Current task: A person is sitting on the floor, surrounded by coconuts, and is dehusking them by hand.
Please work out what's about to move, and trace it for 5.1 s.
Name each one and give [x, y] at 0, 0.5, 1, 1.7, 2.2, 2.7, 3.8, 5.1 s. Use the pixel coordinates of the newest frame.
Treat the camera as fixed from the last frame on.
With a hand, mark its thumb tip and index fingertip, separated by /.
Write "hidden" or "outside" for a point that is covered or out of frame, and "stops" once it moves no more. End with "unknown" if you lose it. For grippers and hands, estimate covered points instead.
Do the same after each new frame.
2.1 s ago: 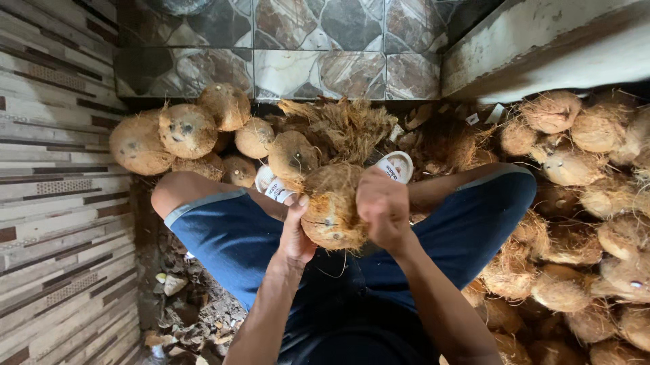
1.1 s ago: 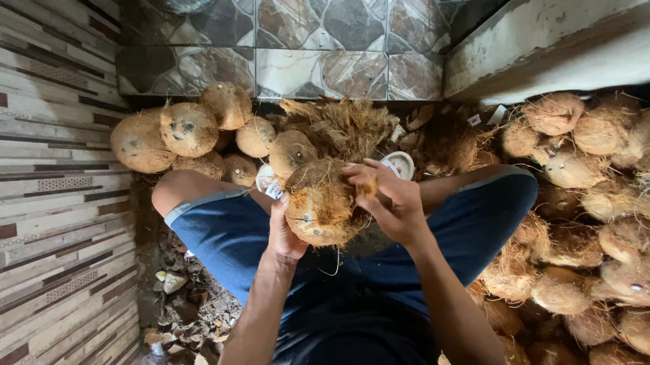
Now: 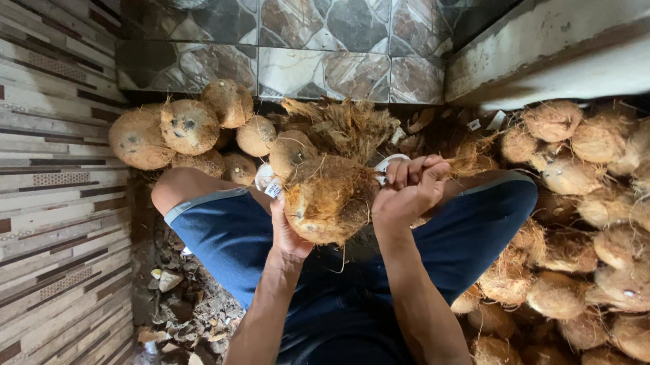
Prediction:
hairy brown coconut: [328, 201] [328, 204] [323, 202] [319, 194] [327, 205] [308, 210] [316, 203] [339, 198]
bunch of husk fibre strips: [459, 164] [436, 123] [435, 112] [438, 137] [440, 152] [418, 133] [410, 173] [436, 188]
left hand: [282, 188]/[309, 181] [279, 197]/[311, 187] [272, 197]/[307, 188] [279, 199]/[311, 188] [282, 205]/[312, 193] [287, 188]/[321, 179] [268, 178]/[298, 173] [309, 176]/[315, 181]
right hand: [449, 169]/[428, 170] [426, 140]/[405, 144] [430, 132]/[404, 123] [444, 165]/[417, 175] [437, 141]/[411, 152] [400, 147]/[378, 157] [385, 169]/[371, 169] [419, 184]/[402, 201]

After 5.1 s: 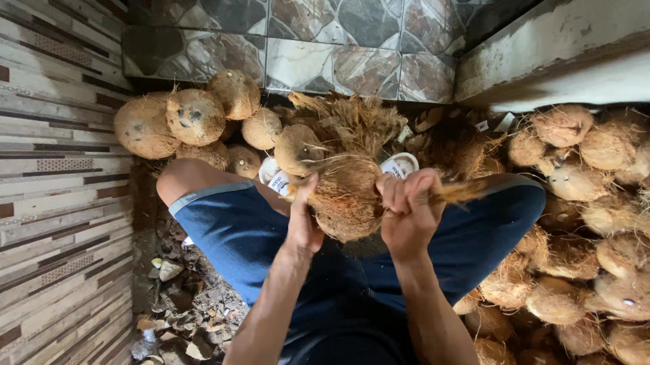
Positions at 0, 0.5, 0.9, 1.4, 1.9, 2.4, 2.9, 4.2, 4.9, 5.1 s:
hairy brown coconut: [347, 197] [341, 183] [341, 187] [330, 181] [297, 173] [307, 180] [288, 171] [325, 174] [313, 175] [314, 179]
bunch of husk fibre strips: [449, 192] [426, 177] [428, 175] [472, 159] [466, 141] [381, 154] [408, 158] hidden [405, 103] hidden
left hand: [318, 173]/[322, 177] [305, 162]/[314, 162] [303, 167]/[315, 168] [285, 170]/[306, 166] [257, 161]/[269, 156] [268, 170]/[281, 165] [241, 164]/[262, 158] [285, 142]/[310, 154] [273, 162]/[291, 163] [274, 166]/[288, 168]
right hand: [431, 187]/[413, 203] [418, 196]/[412, 145] [407, 171]/[384, 176] [480, 148]/[460, 150] [455, 119]/[435, 134] [349, 161]/[350, 165] [417, 139]/[399, 148] [346, 148]/[331, 153] [399, 99]/[400, 111] [389, 98]/[412, 107]

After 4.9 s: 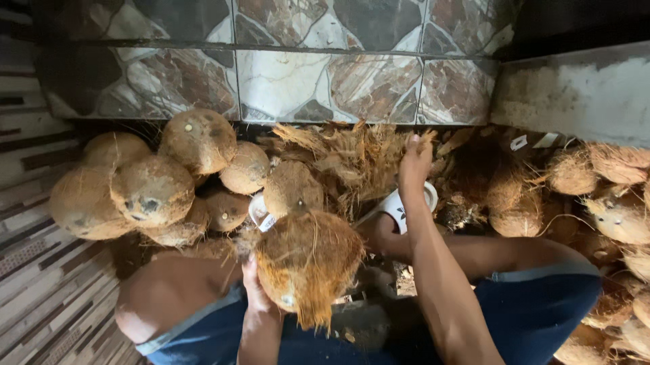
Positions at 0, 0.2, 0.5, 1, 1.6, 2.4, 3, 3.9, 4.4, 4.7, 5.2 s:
hairy brown coconut: [309, 262] [309, 261] [305, 262] [310, 258] [331, 305] [343, 355] outside [350, 350] outside outside outside
left hand: [256, 260]/[280, 239] [257, 260]/[277, 240] [252, 262]/[271, 246] [259, 252]/[283, 234] [261, 310]/[302, 265] [300, 362]/[322, 305] [315, 355]/[326, 302] [310, 361]/[317, 298] outside/[342, 317] outside/[345, 321] [338, 350]/[337, 293]
right hand: [417, 138]/[417, 146] [403, 133]/[433, 135] [366, 143]/[404, 139] [387, 169]/[399, 151] outside/[381, 271] outside outside outside outside outside outside

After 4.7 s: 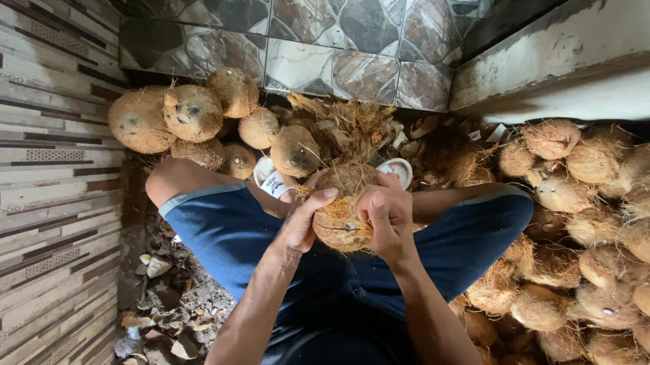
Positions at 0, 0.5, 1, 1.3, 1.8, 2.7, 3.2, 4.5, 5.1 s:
hairy brown coconut: [343, 208] [345, 206] [343, 208] [343, 208] [343, 209] [346, 207] [347, 207] [338, 204] [294, 182]
left hand: [344, 190]/[338, 183] [332, 192]/[331, 186] [336, 195]/[338, 191] [337, 194]/[340, 190] [341, 191]/[344, 187] [342, 194]/[341, 182] [354, 181]/[340, 182] [315, 184]/[316, 177] [270, 162]/[278, 162]
right hand: [379, 198]/[362, 228] [407, 201]/[370, 218] [384, 209]/[364, 230] [388, 209]/[374, 236] [375, 201]/[369, 231] [402, 203]/[373, 226] [412, 205]/[384, 239] [480, 176]/[448, 218] [398, 153]/[389, 168]

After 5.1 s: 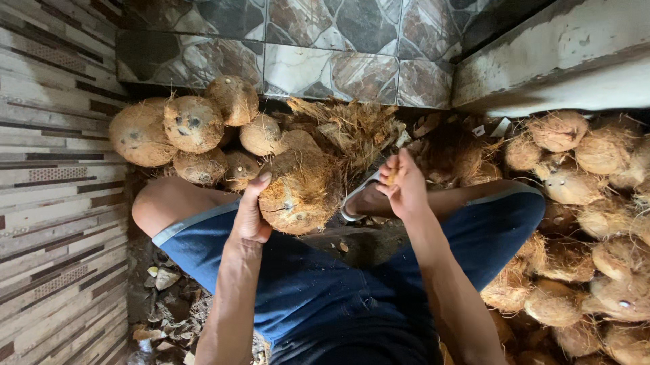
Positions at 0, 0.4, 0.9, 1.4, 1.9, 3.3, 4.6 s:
hairy brown coconut: [299, 192] [304, 188] [305, 190] [308, 204] [312, 127] [333, 175] [358, 226]
small tuft of husk fibre: [391, 176] [359, 178] [352, 176] [371, 121] hidden hidden hidden
left hand: [273, 174]/[281, 171] [280, 167]/[288, 172] [283, 177]/[286, 175] [283, 198]/[290, 196] [293, 119]/[305, 121] [302, 162]/[310, 169] [346, 214]/[335, 192]
right hand: [403, 156]/[394, 172] [358, 184]/[359, 173] [348, 175]/[351, 168] [363, 123]/[367, 116] [341, 120]/[359, 106] [371, 178]/[356, 153] [390, 225]/[379, 248]

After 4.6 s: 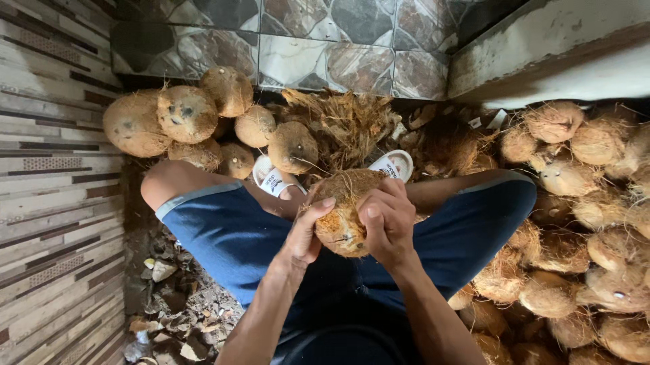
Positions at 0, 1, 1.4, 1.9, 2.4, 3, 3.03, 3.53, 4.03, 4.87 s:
hairy brown coconut: [346, 213] [351, 202] [352, 204] [351, 203] [345, 204] [331, 204] [329, 203] [301, 194] [314, 196] [315, 199]
small tuft of husk fibre: hidden hidden hidden hidden hidden hidden hidden [386, 174] [353, 159] [376, 102]
left hand: [336, 202]/[326, 182] [340, 192]/[322, 172] [339, 194]/[323, 173] [340, 194]/[323, 176] [328, 196]/[325, 186] [305, 186]/[314, 183] [301, 185]/[311, 182] [268, 177]/[282, 176] [282, 177]/[296, 180] [292, 194]/[302, 193]
right hand: [374, 209]/[365, 233] [406, 198]/[382, 223] [400, 192]/[382, 232] [398, 202]/[376, 228] [400, 204]/[368, 232] [511, 171]/[476, 200] [516, 169]/[478, 196] [400, 150]/[383, 165] [347, 165]/[350, 151] [367, 107]/[373, 106]

